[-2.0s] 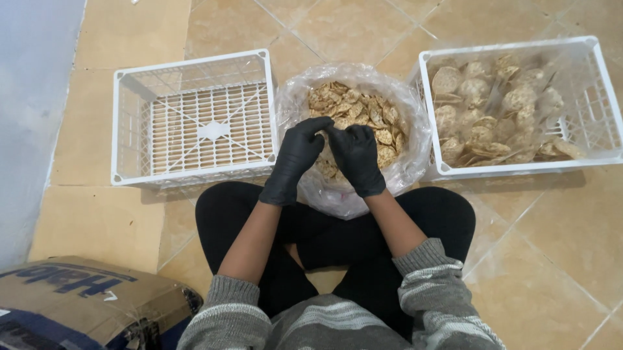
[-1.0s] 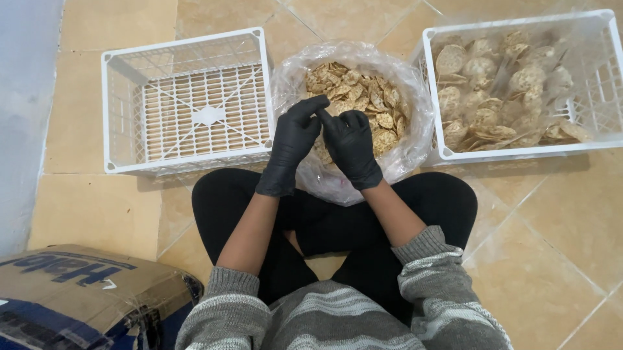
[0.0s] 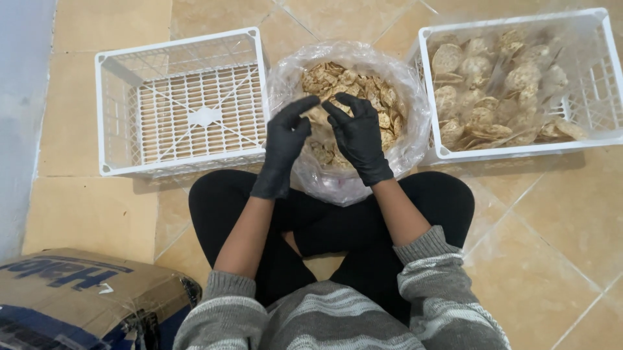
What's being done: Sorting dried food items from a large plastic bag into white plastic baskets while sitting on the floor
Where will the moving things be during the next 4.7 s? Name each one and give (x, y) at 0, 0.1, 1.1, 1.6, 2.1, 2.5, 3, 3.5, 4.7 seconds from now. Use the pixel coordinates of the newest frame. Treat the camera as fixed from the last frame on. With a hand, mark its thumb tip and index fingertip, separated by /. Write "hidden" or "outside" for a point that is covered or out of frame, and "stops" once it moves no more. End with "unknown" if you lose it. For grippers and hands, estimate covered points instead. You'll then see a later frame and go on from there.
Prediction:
small clear bag of chips: (322, 138) (323, 139) (327, 142) (336, 145) (336, 145) (339, 137) (336, 122) (333, 115) (325, 116)
left hand: (307, 121)/(315, 97) (308, 121)/(315, 97) (331, 140)/(331, 130) (329, 140)/(337, 135) (327, 145)/(336, 133) (318, 146)/(328, 127) (294, 146)/(307, 116) (284, 146)/(295, 110) (278, 126)/(284, 104)
right hand: (332, 119)/(323, 104) (334, 117)/(327, 105) (373, 91)/(354, 95) (370, 102)/(370, 104) (371, 99)/(371, 104) (379, 94)/(378, 100) (385, 85)/(383, 74) (388, 85)/(386, 85) (385, 88)/(385, 84)

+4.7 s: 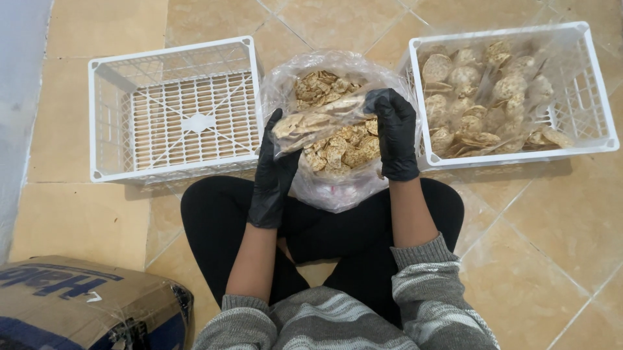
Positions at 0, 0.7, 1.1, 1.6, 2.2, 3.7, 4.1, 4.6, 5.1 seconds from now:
small clear bag of chips: (318, 122) (318, 123) (316, 123) (316, 125) (334, 131) outside (598, 139) (530, 136) (516, 128)
left hand: (272, 132)/(278, 110) (281, 144)/(275, 112) (279, 158)/(271, 110) (280, 162)/(272, 112) (302, 143)/(307, 128) (549, 154)/(550, 142) (530, 94)/(527, 93) (544, 110)/(540, 99) (467, 103)/(469, 80)
right hand: (377, 96)/(377, 92) (376, 97)/(377, 94) (378, 98)/(379, 94) (377, 99)/(378, 95) (364, 105)/(365, 103) outside outside (558, 108)/(551, 109) (533, 108)/(530, 117)

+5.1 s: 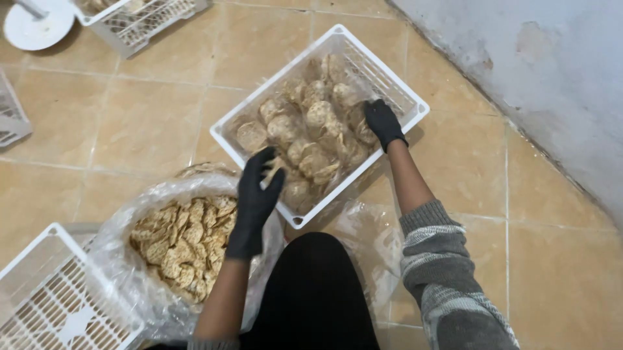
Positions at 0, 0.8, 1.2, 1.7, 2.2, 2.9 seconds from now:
small clear bag of chips: (362, 124) (348, 159) stops
large plastic bag of dried chips: (183, 251) (192, 255) (188, 243) (177, 250) (177, 250) (164, 257)
left hand: (283, 170)/(271, 149) (155, 323)/(143, 313) (175, 343)/(176, 339) (235, 289)/(233, 282) (247, 266)/(243, 253) (246, 265)/(241, 267)
right hand: (363, 100)/(369, 103) (238, 288)/(222, 252) (214, 255)/(217, 253) (203, 257)/(207, 252) (201, 259)/(206, 254) (197, 263)/(201, 260)

